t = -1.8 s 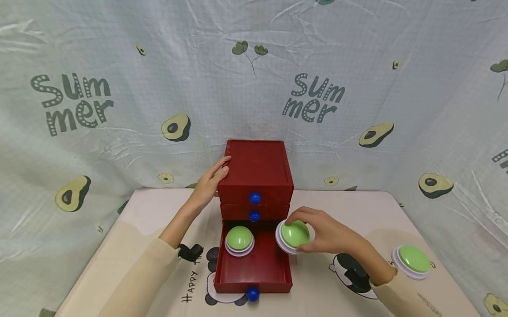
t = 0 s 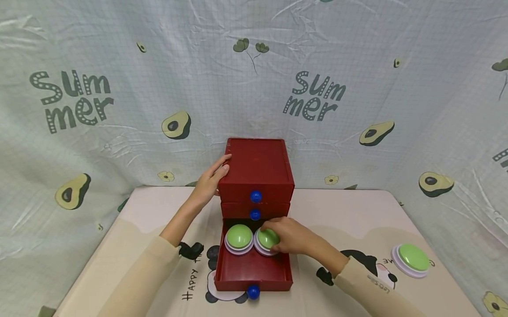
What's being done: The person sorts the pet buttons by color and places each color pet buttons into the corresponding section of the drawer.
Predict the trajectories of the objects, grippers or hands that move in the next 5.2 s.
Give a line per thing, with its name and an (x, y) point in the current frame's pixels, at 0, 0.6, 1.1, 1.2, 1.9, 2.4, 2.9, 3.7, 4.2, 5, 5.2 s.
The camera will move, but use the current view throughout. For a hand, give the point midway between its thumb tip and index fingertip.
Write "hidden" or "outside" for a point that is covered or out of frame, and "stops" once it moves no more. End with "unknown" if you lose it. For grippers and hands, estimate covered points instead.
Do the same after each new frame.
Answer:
green pet button with white base: (411, 260) (411, 260) (411, 260) (411, 260) (411, 260) (410, 259) (400, 253) (318, 236) (270, 250) (257, 262) (257, 262)
right hand: (262, 242) (274, 234) (316, 227) (328, 227) (399, 251) (401, 255) (388, 251) (307, 239) (261, 253) (249, 266) (250, 266)

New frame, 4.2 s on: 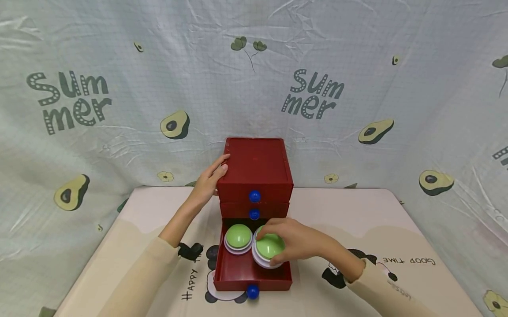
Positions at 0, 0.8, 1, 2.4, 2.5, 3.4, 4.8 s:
green pet button with white base: (268, 249) (256, 261) stops
right hand: (260, 253) (248, 265) (249, 265) (262, 272) (264, 276) (259, 300) (245, 293)

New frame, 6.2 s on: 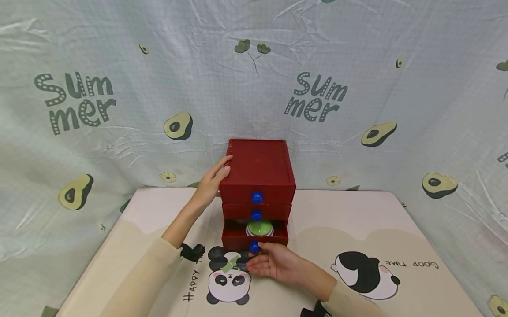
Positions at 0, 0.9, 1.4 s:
right hand: (249, 250) (251, 233) (275, 240)

